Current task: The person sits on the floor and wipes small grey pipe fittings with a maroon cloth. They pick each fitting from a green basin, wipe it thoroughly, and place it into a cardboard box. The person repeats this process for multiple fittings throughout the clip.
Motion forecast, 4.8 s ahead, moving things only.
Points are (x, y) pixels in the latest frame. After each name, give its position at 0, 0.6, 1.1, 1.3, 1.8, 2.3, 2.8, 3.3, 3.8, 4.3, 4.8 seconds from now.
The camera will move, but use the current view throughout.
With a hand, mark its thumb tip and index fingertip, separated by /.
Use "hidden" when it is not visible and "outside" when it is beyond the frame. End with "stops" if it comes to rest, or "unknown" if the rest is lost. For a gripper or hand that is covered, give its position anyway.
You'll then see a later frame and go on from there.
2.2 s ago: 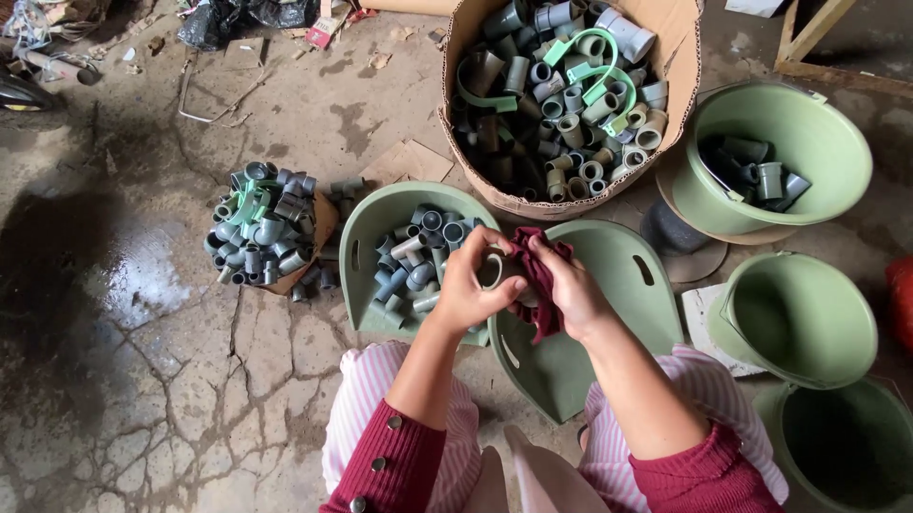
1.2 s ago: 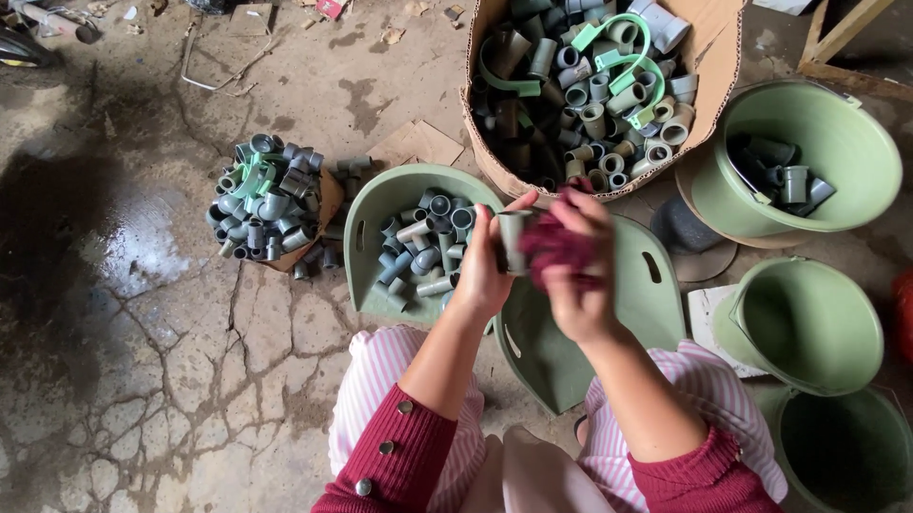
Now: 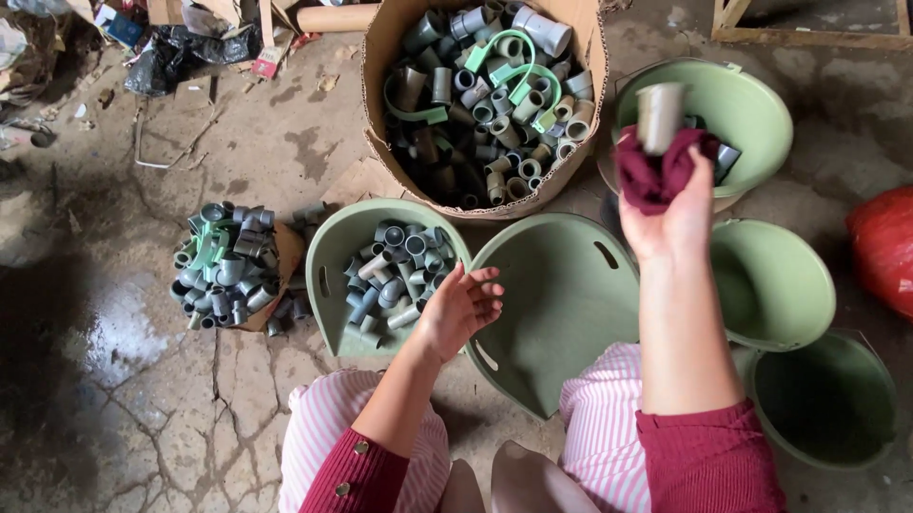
maroon cloth: (656, 174) (594, 179) (571, 176) (566, 179) (566, 188) (469, 246) (469, 241) (452, 256) (465, 236) (449, 249) (445, 241)
beige-grey tapered pipe fitting: (659, 117) (713, 167) stops
grey-green pipe end cap: hidden hidden hidden hidden (473, 153) (463, 208) (450, 278) (431, 265) (440, 239) (435, 276) (417, 261)
left hand: (459, 263)/(495, 271) (496, 200)/(492, 202) (455, 179)/(452, 146) (456, 187)/(445, 163) (482, 155)/(461, 164) (460, 244)/(476, 238) (444, 287)/(444, 254) (420, 242)/(404, 228) (434, 251)/(433, 228) (436, 268)/(452, 250) (391, 247)/(431, 254)
right hand: (685, 130)/(670, 142) (615, 147)/(599, 145) (592, 146)/(577, 143) (586, 148)/(573, 147) (588, 154)/(570, 157) (472, 245)/(466, 222) (472, 234)/(474, 250) (423, 237)/(435, 235) (441, 204)/(450, 213) (443, 256)/(447, 237) (435, 247)/(439, 233)

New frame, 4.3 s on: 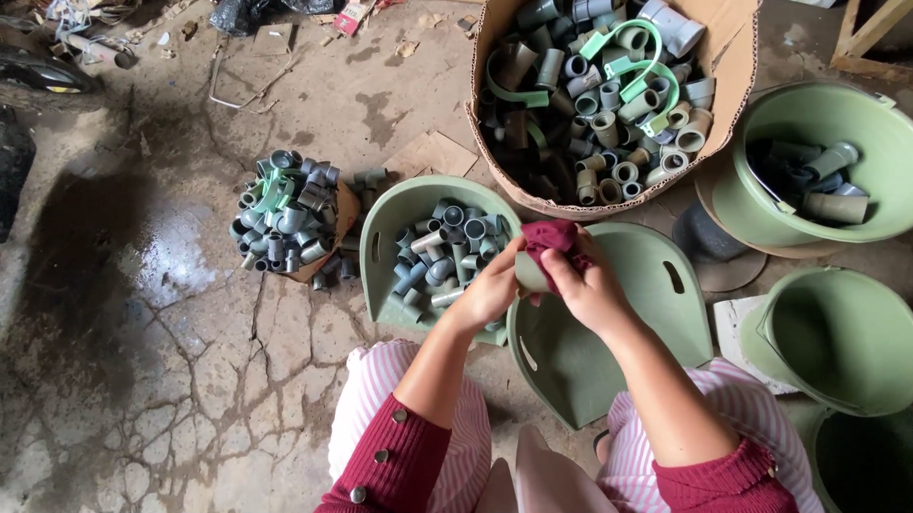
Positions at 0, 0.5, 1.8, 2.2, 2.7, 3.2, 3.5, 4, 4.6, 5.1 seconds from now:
maroon cloth: (553, 245) (552, 236) (580, 231) (522, 253) (548, 266) (555, 298) (545, 259) (563, 306) (550, 267) (580, 253)
grey-green pipe end cap: (531, 271) (505, 250) (537, 248) (510, 244) (528, 256) (545, 250) (527, 236) (558, 274) (542, 246) (530, 230)
left hand: (531, 262)/(553, 247) (483, 231)/(525, 246) (512, 239)/(547, 229) (505, 229)/(539, 240) (541, 248)/(534, 250) (549, 268)/(533, 230) (509, 237)/(516, 220) (533, 273)/(565, 249) (515, 243)/(531, 237) (511, 233)/(513, 198)
right hand: (548, 252)/(551, 232) (543, 240)/(546, 226) (565, 212)/(564, 215) (534, 268)/(515, 217) (543, 258)/(539, 239) (548, 260)/(544, 246) (539, 256)/(552, 243) (540, 258)/(534, 267) (551, 267)/(552, 247) (584, 225)/(573, 236)

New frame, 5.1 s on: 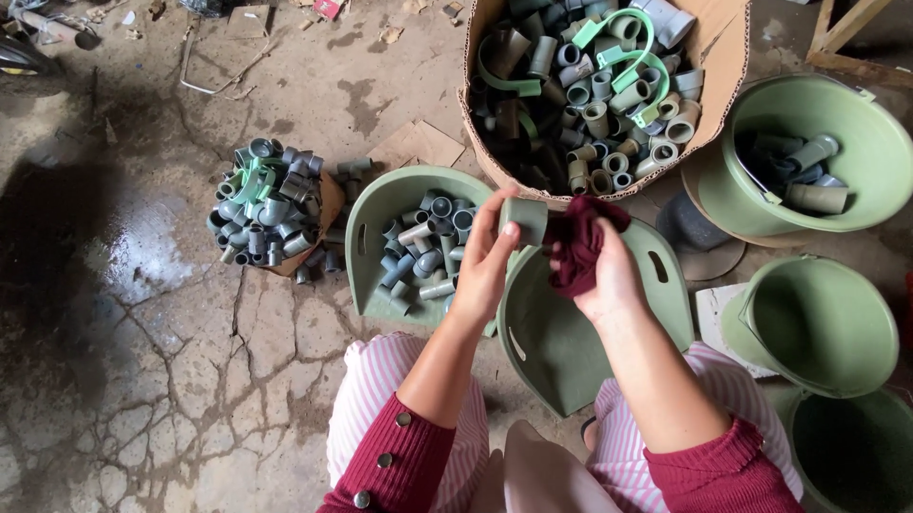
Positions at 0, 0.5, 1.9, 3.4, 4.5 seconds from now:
maroon cloth: (581, 245) (567, 240) (490, 305) hidden (553, 281)
grey-green pipe end cap: (524, 221) (567, 254) (494, 261) stops
left hand: (513, 225)/(515, 189) (571, 272)/(549, 229) (482, 276)/(484, 279) (547, 150)/(532, 140) (534, 247)/(538, 260)
right hand: (584, 216)/(574, 227) (569, 220)/(575, 211) (493, 314)/(501, 308) (600, 243)/(591, 200) (538, 267)/(543, 252)

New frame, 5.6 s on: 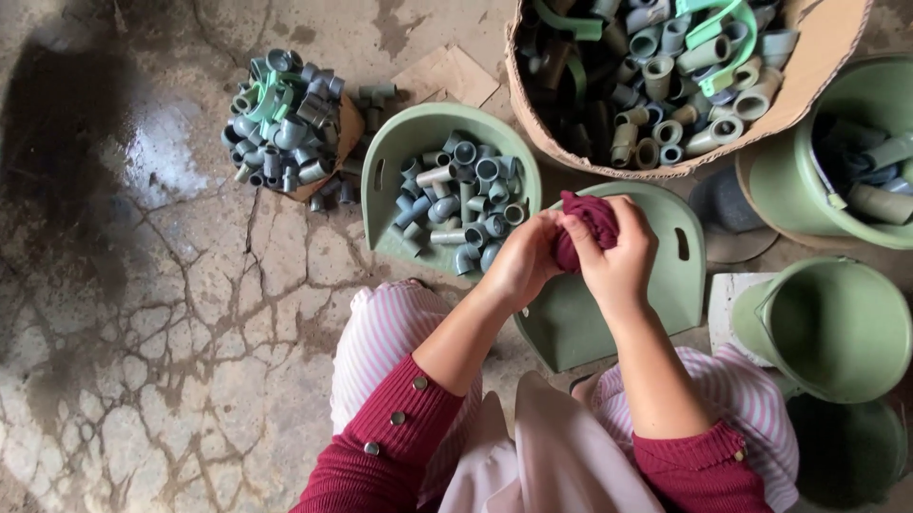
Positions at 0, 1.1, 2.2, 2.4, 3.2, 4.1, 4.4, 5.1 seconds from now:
maroon cloth: (585, 228) (611, 220) (610, 250) (603, 255) (614, 241) (827, 221) (884, 228) (778, 177)
grey straight pipe coupling: hidden (556, 207) (579, 209) (580, 212) (573, 222) (841, 86) (861, 121) (861, 121)
left hand: (556, 215)/(567, 225) (552, 214)/(568, 236) (599, 239)/(599, 191) (575, 225)/(597, 187) (586, 228)/(583, 203) outside (788, 164)/(793, 158) (676, 72)/(654, 54)
right hand: (565, 216)/(587, 213) (546, 251)/(650, 178) (598, 226)/(601, 226) (589, 232)/(604, 217) (627, 246)/(612, 215) (888, 218)/(872, 211) outside/(912, 234) (823, 160)/(792, 168)

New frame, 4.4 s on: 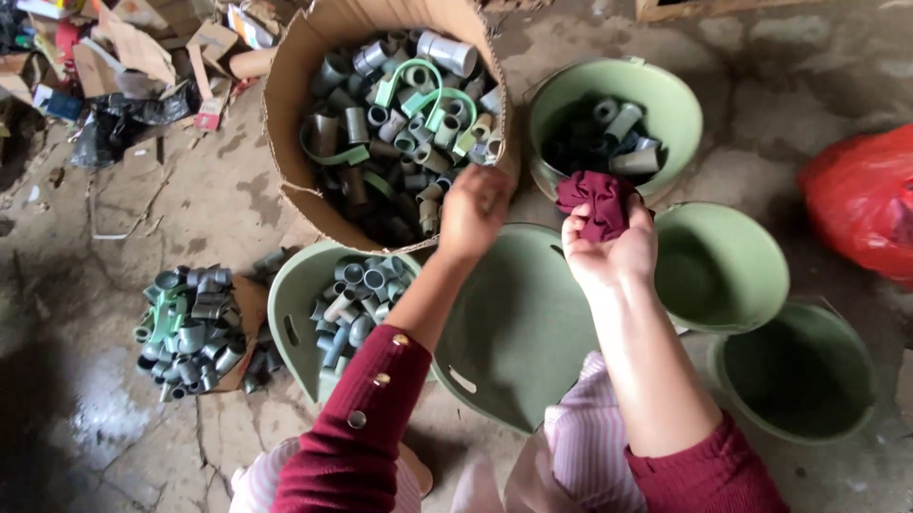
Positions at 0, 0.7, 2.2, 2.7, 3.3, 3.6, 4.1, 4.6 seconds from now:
maroon cloth: (595, 202) (477, 212) (348, 348) (360, 360) (379, 361) (352, 352) (364, 359) (373, 408)
grey-green pipe tee fitting: hidden (422, 150) (337, 376) (352, 365) (331, 357) (304, 336) (338, 335) (290, 370)
left hand: (512, 187)/(510, 182) (438, 150)/(420, 144) (329, 359)/(323, 342) (339, 347)/(376, 338) (319, 393)/(303, 339) (287, 340)/(300, 310) (322, 331)/(342, 324) (273, 384)/(291, 335)
right hand: (635, 189)/(613, 197) (494, 186)/(485, 199) (347, 406)/(331, 327) (361, 362)/(357, 355) (362, 311)/(349, 337) (335, 315)/(341, 338) (360, 355)/(359, 351) (367, 361)/(367, 371)

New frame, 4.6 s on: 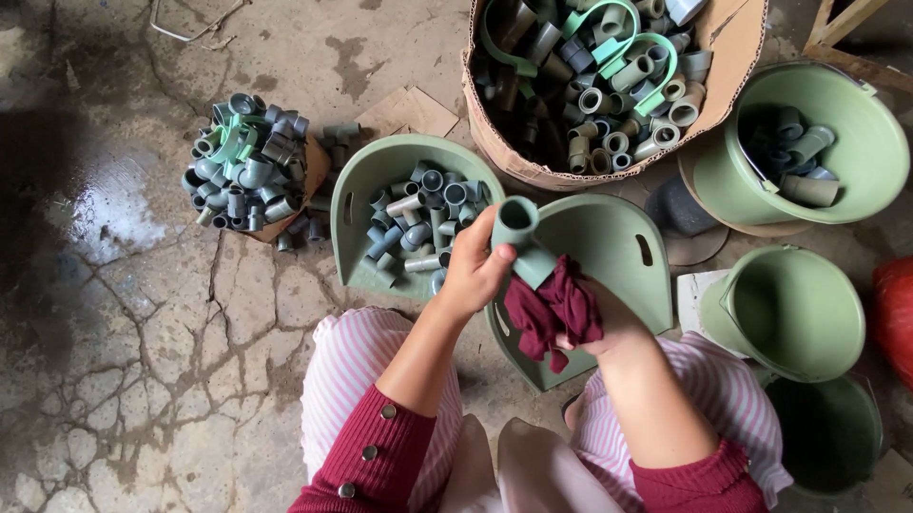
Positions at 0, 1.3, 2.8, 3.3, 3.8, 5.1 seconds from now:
maroon cloth: (552, 312) (593, 238) (582, 266) (533, 293) (554, 287) (577, 292)
grey-green pipe tee fitting: (519, 242) (543, 222) (536, 286) (506, 285) (531, 275) (538, 282)
left hand: (509, 248)/(522, 209) (497, 230)/(513, 215) (512, 255)/(518, 264) (491, 232)/(491, 265) (550, 284)/(529, 263) (533, 269)/(550, 250)
right hand: (562, 265)/(558, 275) (585, 222)/(592, 212) (581, 236)/(565, 234) (509, 296)/(516, 237) (545, 267)/(542, 257) (568, 241)/(549, 245)

